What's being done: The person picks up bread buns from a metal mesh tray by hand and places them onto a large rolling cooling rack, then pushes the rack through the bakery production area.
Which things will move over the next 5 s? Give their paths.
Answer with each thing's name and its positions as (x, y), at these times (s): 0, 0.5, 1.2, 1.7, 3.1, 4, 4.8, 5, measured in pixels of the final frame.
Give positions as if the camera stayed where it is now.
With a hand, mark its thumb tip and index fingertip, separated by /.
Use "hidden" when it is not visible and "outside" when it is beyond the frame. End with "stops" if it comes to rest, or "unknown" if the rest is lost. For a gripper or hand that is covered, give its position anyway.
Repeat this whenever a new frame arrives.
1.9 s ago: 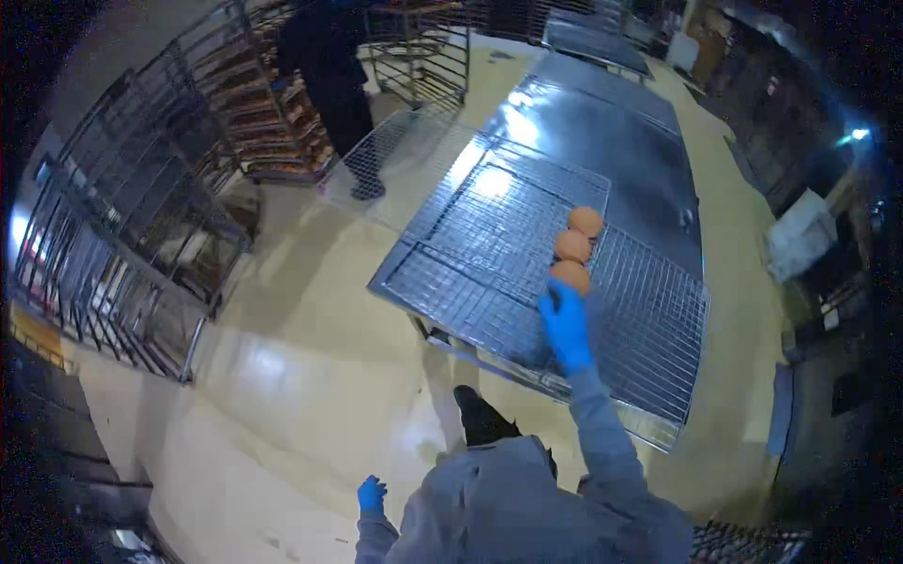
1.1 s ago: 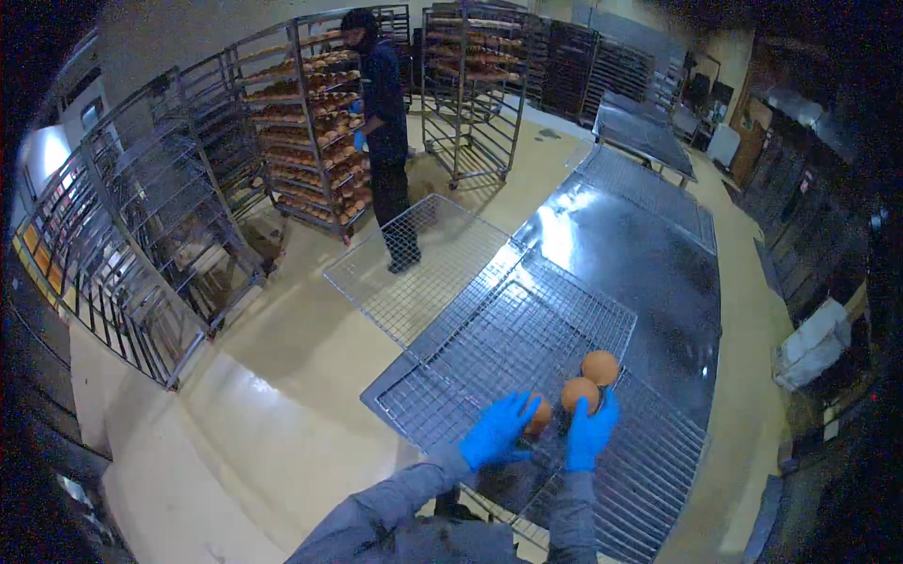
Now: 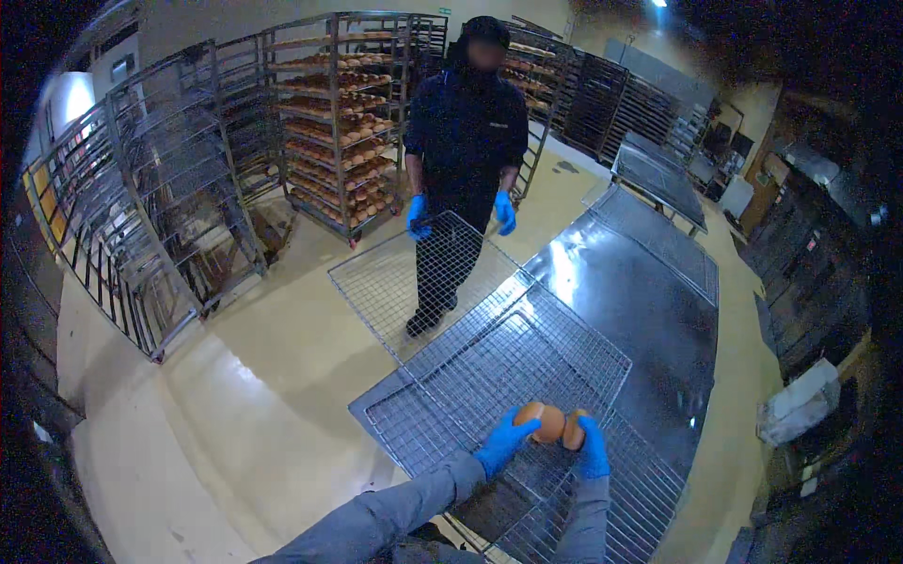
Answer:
round bread bun: (529, 417) (449, 401) (196, 378) (205, 267) (340, 139) (424, 92) (510, 93) (521, 91)
round bread bun: (547, 424) (478, 404) (216, 359) (225, 252) (354, 128) (436, 90) (519, 87) (530, 87)
round bread bun: (574, 430) (515, 423) (240, 362) (243, 257) (358, 125) (441, 94) (521, 88) (534, 88)
left hand: (537, 423)/(532, 411) (451, 411)/(457, 391) (187, 381)/(206, 374) (197, 266)/(214, 273) (337, 137)/(347, 144) (421, 92)/(428, 98) (508, 93)/(513, 99) (520, 92)/(524, 96)
right hand: (585, 419)/(576, 417) (524, 418)/(516, 398) (235, 369)/(246, 353) (238, 266)/(249, 254) (352, 129)/(367, 129) (435, 97)/(446, 98) (518, 87)/(529, 95) (531, 87)/(541, 94)

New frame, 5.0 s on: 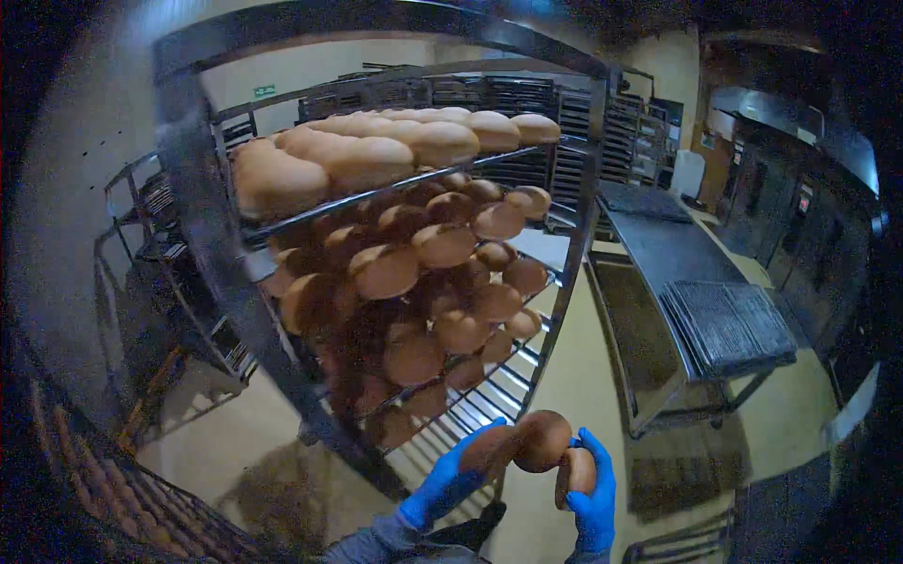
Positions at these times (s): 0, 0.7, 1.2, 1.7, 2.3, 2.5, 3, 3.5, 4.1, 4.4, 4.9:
round bread bun: (490, 451) (504, 365) (539, 399) (570, 397) (502, 400) (500, 398) (574, 392) (578, 321) (532, 240) (512, 220) (482, 200)
round bread bun: (540, 440) (537, 306) (542, 337) (569, 358) (523, 364) (521, 363) (581, 349) (588, 287) (534, 225) (510, 209) (476, 192)
round bread bun: (574, 477) (593, 303) (592, 319) (601, 349) (548, 345) (545, 346) (619, 342) (619, 284) (557, 228) (530, 212) (492, 192)
left hand: (491, 460)/(497, 429) (513, 361)/(482, 350) (560, 404)/(510, 390) (578, 406)/(552, 396) (502, 414)/(490, 404) (500, 410)/(489, 399) (581, 391)/(549, 389) (578, 318)/(562, 320) (535, 236)/(519, 239) (518, 216)/(500, 221) (491, 191)/(471, 210)
right hand: (567, 493)/(586, 435) (606, 315)/(574, 281) (612, 330)/(568, 304) (612, 357)/(572, 339) (553, 353)/(531, 338) (550, 355)/(528, 337) (629, 356)/(597, 328) (628, 290)/(603, 277) (563, 226)/(543, 224) (537, 207)/(515, 210) (499, 189)/(477, 193)

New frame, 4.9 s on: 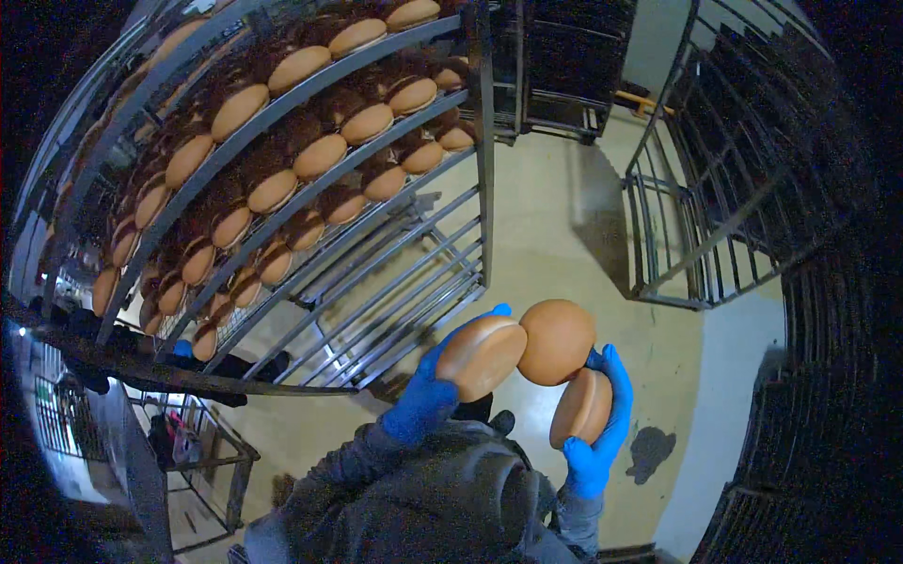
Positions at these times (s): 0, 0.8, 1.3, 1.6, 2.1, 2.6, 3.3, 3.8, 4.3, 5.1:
round bread bun: (481, 357) (479, 167) (469, 235) (485, 269) (445, 438) (372, 535) (186, 505) (156, 460) (131, 439) (114, 357)
round bread bun: (555, 341) (521, 156) (482, 180) (474, 209) (404, 362) (323, 474) (170, 444) (160, 385) (148, 377) (137, 319)
round bread bun: (581, 409) (572, 153) (551, 160) (545, 175) (475, 302) (340, 448) (167, 429) (143, 404) (131, 389) (135, 315)
left hand: (448, 386)/(484, 326) (475, 160)/(467, 156) (482, 250)/(435, 247) (517, 281)/(455, 286) (475, 473)/(405, 454) (385, 556)/(347, 544) (172, 503)/(166, 493) (149, 430)/(154, 425) (130, 408)/(133, 400) (118, 338)/(122, 331)
right hand: (564, 434)/(611, 354) (560, 162)/(558, 131) (544, 155)/(519, 152) (543, 181)/(508, 166) (506, 335)/(419, 300) (361, 467)/(298, 447) (157, 426)/(154, 420) (133, 382)/(133, 381) (125, 360)/(122, 366) (133, 294)/(131, 300)

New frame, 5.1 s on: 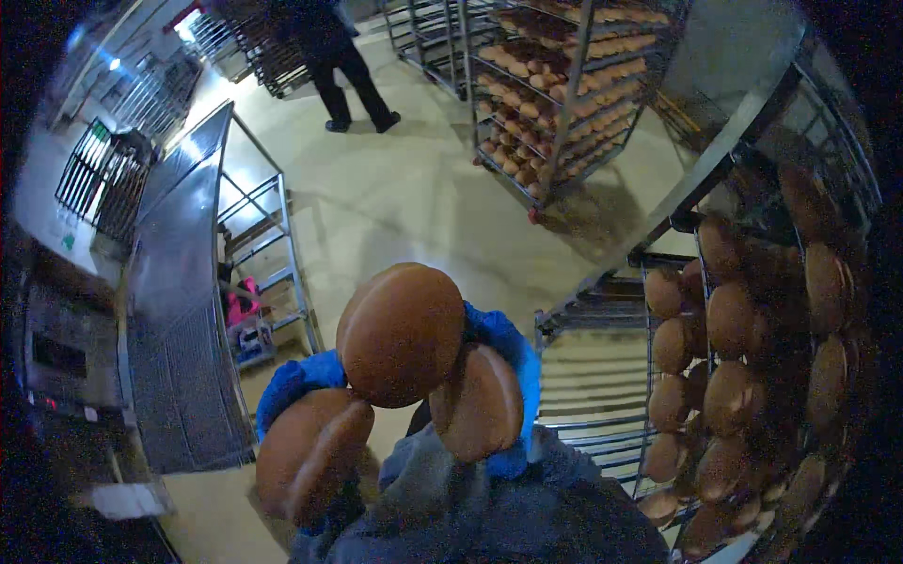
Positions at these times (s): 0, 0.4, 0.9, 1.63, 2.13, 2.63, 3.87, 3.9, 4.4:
round bread bun: (313, 454) (363, 333) (464, 335) (762, 358) (782, 338) (758, 322) (586, 351) (586, 352) (578, 355)
round bread bun: (401, 334) (487, 282) (583, 333) (759, 355) (776, 357) (767, 364) stops
round bread bun: (476, 403) (510, 334) (574, 394) (716, 428) (758, 438) (733, 472) (755, 524) (757, 526) (768, 500)
left hand: (343, 398)/(351, 363) (382, 309)/(403, 277) (500, 344)/(538, 294) (736, 397)/(794, 309) (777, 354)/(792, 307) (750, 310)/(762, 287) (577, 305)/(607, 340) (577, 306)/(606, 341) (569, 306)/(597, 341)
right hand: (478, 324)/(438, 309) (502, 406)/(552, 294) (600, 415)/(627, 354) (727, 466)/(743, 409) (727, 416)/(771, 437) (750, 508)/(754, 425) (749, 528)/(764, 504) (749, 524)/(765, 505) (734, 512)/(755, 495)

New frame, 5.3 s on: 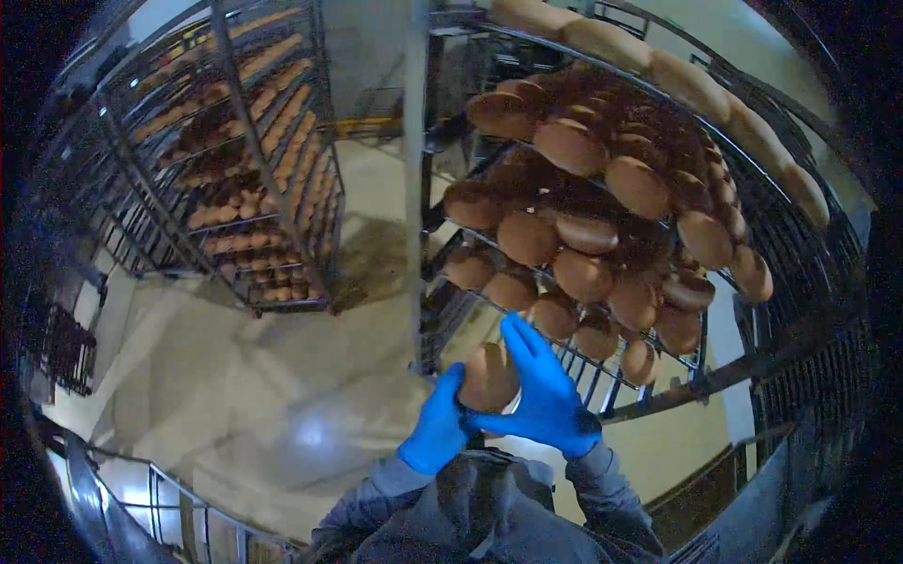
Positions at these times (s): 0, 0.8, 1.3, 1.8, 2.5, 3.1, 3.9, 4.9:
round bread bun: (488, 378) (528, 184) (493, 221) (424, 417) (428, 408) (427, 375) (478, 355) (481, 392)
round bread bun: (586, 231) hidden hidden hidden (569, 210) (459, 377) (514, 303) (553, 382)
left hand: (455, 366)/(484, 359) (380, 395)/(387, 359) (381, 393)/(389, 361) (367, 385)/(420, 360) (384, 385)/(444, 372) (396, 355)/(438, 337) (447, 316)/(494, 307) (456, 357)/(504, 357)
right hand: (482, 414)/(514, 322) (524, 189)/(536, 154) (494, 244)/(489, 187) (464, 328)/(465, 264) (568, 231)/(590, 189) (445, 390)/(444, 337) (485, 377)/(500, 320) (579, 381)/(552, 362)

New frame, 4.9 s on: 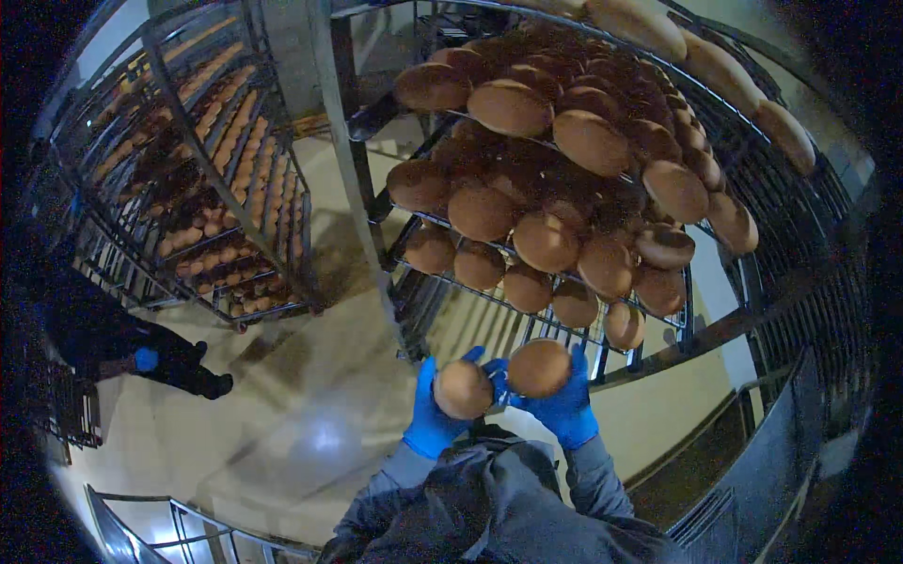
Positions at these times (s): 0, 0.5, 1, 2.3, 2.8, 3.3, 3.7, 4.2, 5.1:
round bread bun: (463, 389) (458, 397) (454, 398) (371, 419) (295, 444) (229, 423) (206, 431) (160, 473) (152, 505)
round bread bun: (538, 368) (488, 378) (484, 380) (384, 391) (296, 415) (232, 400) (207, 411) (157, 454) (149, 486)
round bread bun: (665, 247) (665, 247) (658, 246) (455, 337) (309, 355) (245, 332) (203, 352) (140, 412) (121, 453)
left hand: (432, 357)/(482, 350) (435, 362)/(483, 355) (444, 377)/(482, 362) (346, 400)/(372, 376) (272, 439)/(280, 409) (209, 408)/(224, 386) (186, 421)/(196, 393) (150, 474)/(144, 443) (142, 508)/(146, 498)
right hand: (564, 367)/(534, 348) (497, 359)/(502, 342) (644, 254)/(673, 221) (449, 334)/(461, 303) (301, 344)/(303, 334) (243, 302)/(236, 324) (197, 326)/(195, 347) (135, 394)/(134, 411) (117, 438)/(117, 453)

